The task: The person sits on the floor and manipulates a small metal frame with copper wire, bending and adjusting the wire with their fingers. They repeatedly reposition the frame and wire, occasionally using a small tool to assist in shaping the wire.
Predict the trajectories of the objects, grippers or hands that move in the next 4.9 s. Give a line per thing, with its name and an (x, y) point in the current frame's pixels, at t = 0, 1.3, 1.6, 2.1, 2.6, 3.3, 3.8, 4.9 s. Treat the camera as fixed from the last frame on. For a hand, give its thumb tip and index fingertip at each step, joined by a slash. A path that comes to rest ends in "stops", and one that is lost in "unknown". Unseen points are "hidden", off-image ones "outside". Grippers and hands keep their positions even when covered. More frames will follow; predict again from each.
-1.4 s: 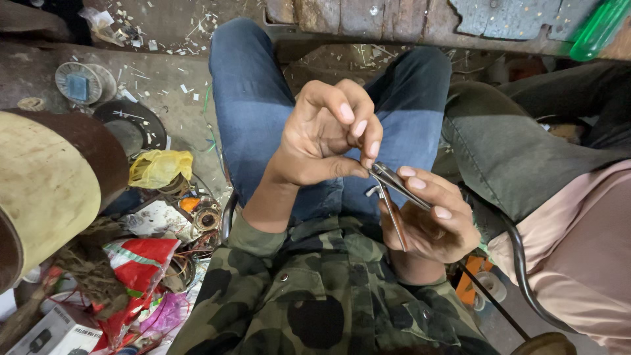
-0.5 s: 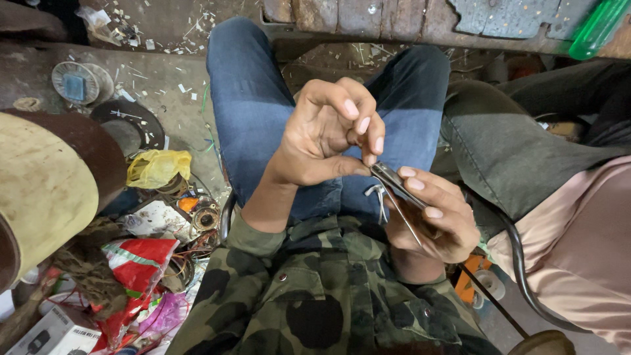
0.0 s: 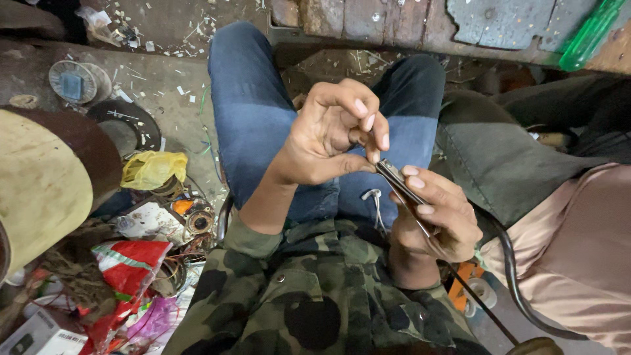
silver metal nail clipper: (403, 186) (403, 178) (404, 177) (406, 174) (414, 174) (406, 174) (414, 171) (407, 151)
left hand: (369, 171)/(358, 112) (370, 164)/(364, 114) (372, 161)/(368, 117) (372, 158)/(367, 114) (371, 161)/(366, 115) (372, 155)/(378, 119) (374, 159)/(365, 103) (345, 145)/(330, 96)
right hand: (399, 184)/(428, 201) (385, 184)/(438, 188) (390, 182)/(437, 188) (400, 174)/(438, 184) (395, 188)/(449, 186) (389, 174)/(437, 183) (400, 174)/(446, 176) (392, 169)/(447, 150)

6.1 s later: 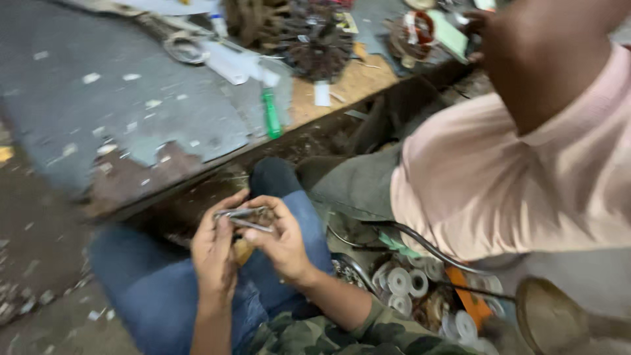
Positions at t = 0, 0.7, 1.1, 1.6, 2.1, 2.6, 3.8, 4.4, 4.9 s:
silver metal nail clipper: (245, 216) (257, 226) (271, 223) (271, 244) (247, 256) (250, 279) (247, 281) (250, 282) (255, 281)
left hand: (225, 216)/(236, 200) (244, 217)/(241, 190) (277, 246)/(259, 205) (270, 256)/(256, 227) (260, 277)/(204, 232) (267, 309)/(219, 257) (265, 302)/(228, 268) (269, 298)/(234, 274) (273, 295)/(236, 286)
right hand: (251, 234)/(253, 205) (264, 226)/(265, 196) (284, 205)/(279, 191) (291, 216)/(276, 214) (290, 229)/(286, 228) (292, 257)/(291, 248) (281, 265)/(286, 251) (277, 265)/(283, 251) (281, 257)/(285, 249)

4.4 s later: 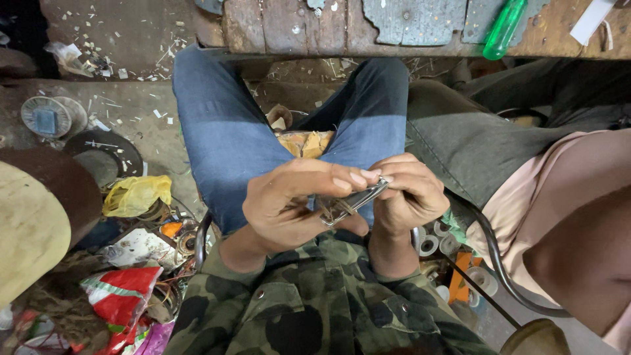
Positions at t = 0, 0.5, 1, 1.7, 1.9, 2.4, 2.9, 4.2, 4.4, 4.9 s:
silver metal nail clipper: (355, 202) (360, 203) (354, 196) (356, 209) (354, 210) (352, 206) (355, 199) (355, 216) stops
left hand: (364, 230)/(346, 186) (366, 227)/(342, 200) (350, 231)/(327, 154) (353, 242)/(341, 167) (353, 242)/(340, 168) (352, 239)/(329, 187) (349, 231)/(322, 155) (355, 245)/(345, 183) (356, 248)/(346, 187) (355, 248)/(328, 207)
right hand: (377, 192)/(386, 178) (385, 185)/(388, 176) (402, 188)/(402, 179) (398, 208)/(402, 193) (393, 208)/(398, 193) (388, 205)/(393, 192) (417, 198)/(412, 187) (401, 215)/(403, 206) (400, 214)/(402, 206) (414, 206)/(408, 199)

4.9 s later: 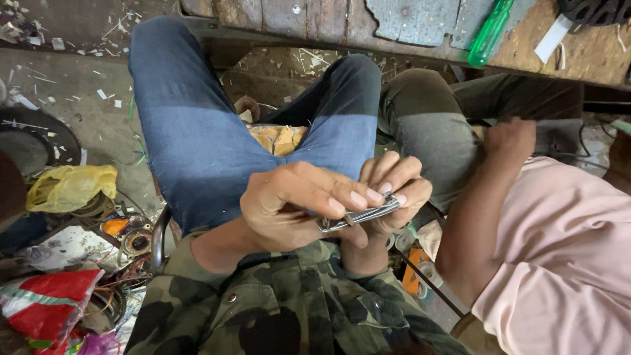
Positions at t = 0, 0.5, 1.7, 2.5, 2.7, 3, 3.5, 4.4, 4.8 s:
silver metal nail clipper: (360, 215) (368, 207) (370, 222) (362, 208) (368, 214) (366, 213) (368, 199) (370, 204) (374, 222)
left hand: (356, 246)/(335, 205) (376, 226)/(380, 170) (351, 236)/(370, 197) (378, 241)/(379, 193) (363, 238)/(353, 196) (366, 234)/(350, 198) (360, 226)/(334, 158) (357, 230)/(334, 152) (359, 246)/(344, 172)
right hand: (405, 205)/(399, 199) (423, 191)/(410, 184) (492, 119)/(502, 108) (475, 106)/(487, 104) (480, 99)/(499, 95) (478, 98)/(505, 87) (450, 167)/(427, 151) (426, 205)/(408, 187) (425, 222)/(407, 200)

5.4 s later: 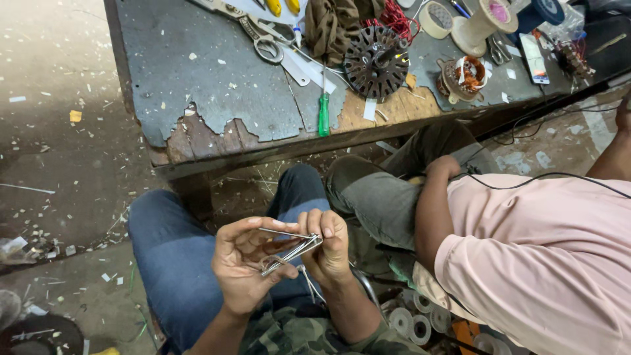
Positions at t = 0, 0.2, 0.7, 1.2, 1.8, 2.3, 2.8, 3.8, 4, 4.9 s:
silver metal nail clipper: (293, 253) (294, 253) (298, 254) (301, 269) (296, 271) (293, 273) (293, 272) (291, 256) (293, 255) (290, 264)
left hand: (297, 271)/(257, 222) (296, 272)/(258, 221) (297, 279)/(261, 230) (309, 297)/(278, 245) (304, 293)/(276, 251) (304, 292)/(273, 259) (303, 290)/(270, 263) (299, 281)/(256, 240) (296, 279)/(256, 236) (297, 291)/(263, 237)
right hand: (328, 240)/(328, 238) (332, 242)/(328, 239) (353, 245)/(337, 237) (354, 262)/(336, 252) (351, 267)/(336, 256) (349, 267)/(335, 258) (343, 264)/(331, 255) (354, 239)/(330, 235) (335, 235)/(329, 239) (334, 254)/(328, 245)

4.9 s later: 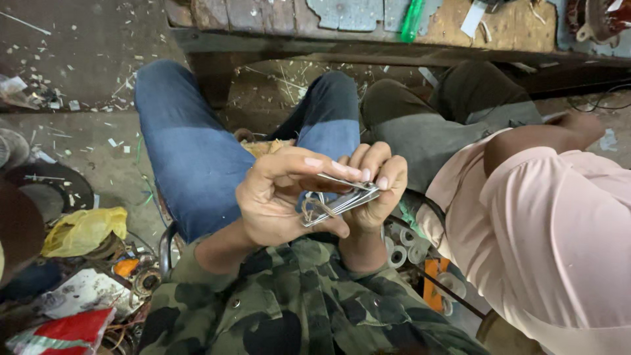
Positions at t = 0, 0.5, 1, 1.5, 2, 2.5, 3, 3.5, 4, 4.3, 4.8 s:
silver metal nail clipper: (342, 204) (341, 211) (339, 212) (335, 210) (334, 210) (334, 206) (333, 206) (330, 205) (335, 198) (331, 192) (327, 197)
left hand: (340, 234)/(318, 163) (340, 243)/(321, 175) (344, 242)/(321, 182) (339, 242)/(312, 191) (339, 241)/(312, 198) (341, 236)/(310, 186) (339, 235)/(314, 185) (339, 232)/(310, 190) (338, 226)/(304, 177) (330, 221)/(296, 154) (325, 226)/(298, 149)
right hand: (388, 200)/(379, 185) (373, 196)/(377, 192) (367, 193)/(374, 187) (364, 192)/(371, 187) (364, 192)/(368, 189) (367, 194)/(370, 187) (363, 190)/(370, 187) (364, 195)/(367, 189) (364, 191)/(368, 181) (391, 182)/(379, 177) (397, 186)/(379, 182)

